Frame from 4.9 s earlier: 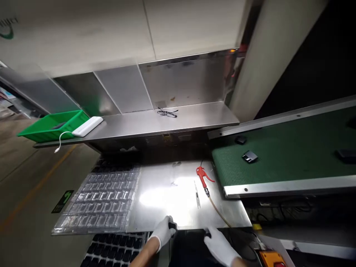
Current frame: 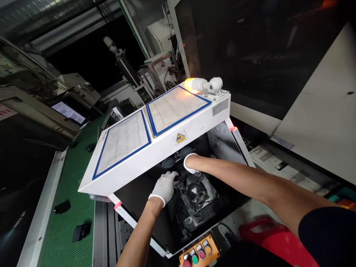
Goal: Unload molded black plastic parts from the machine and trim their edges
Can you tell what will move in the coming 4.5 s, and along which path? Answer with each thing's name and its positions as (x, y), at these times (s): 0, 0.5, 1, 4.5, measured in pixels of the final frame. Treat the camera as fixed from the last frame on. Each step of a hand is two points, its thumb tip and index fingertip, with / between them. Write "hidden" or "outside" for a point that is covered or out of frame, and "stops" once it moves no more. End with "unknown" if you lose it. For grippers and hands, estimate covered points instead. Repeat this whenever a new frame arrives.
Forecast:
left hand: (173, 181)/(178, 175) (175, 182)/(176, 175) (181, 179)/(177, 176) unknown

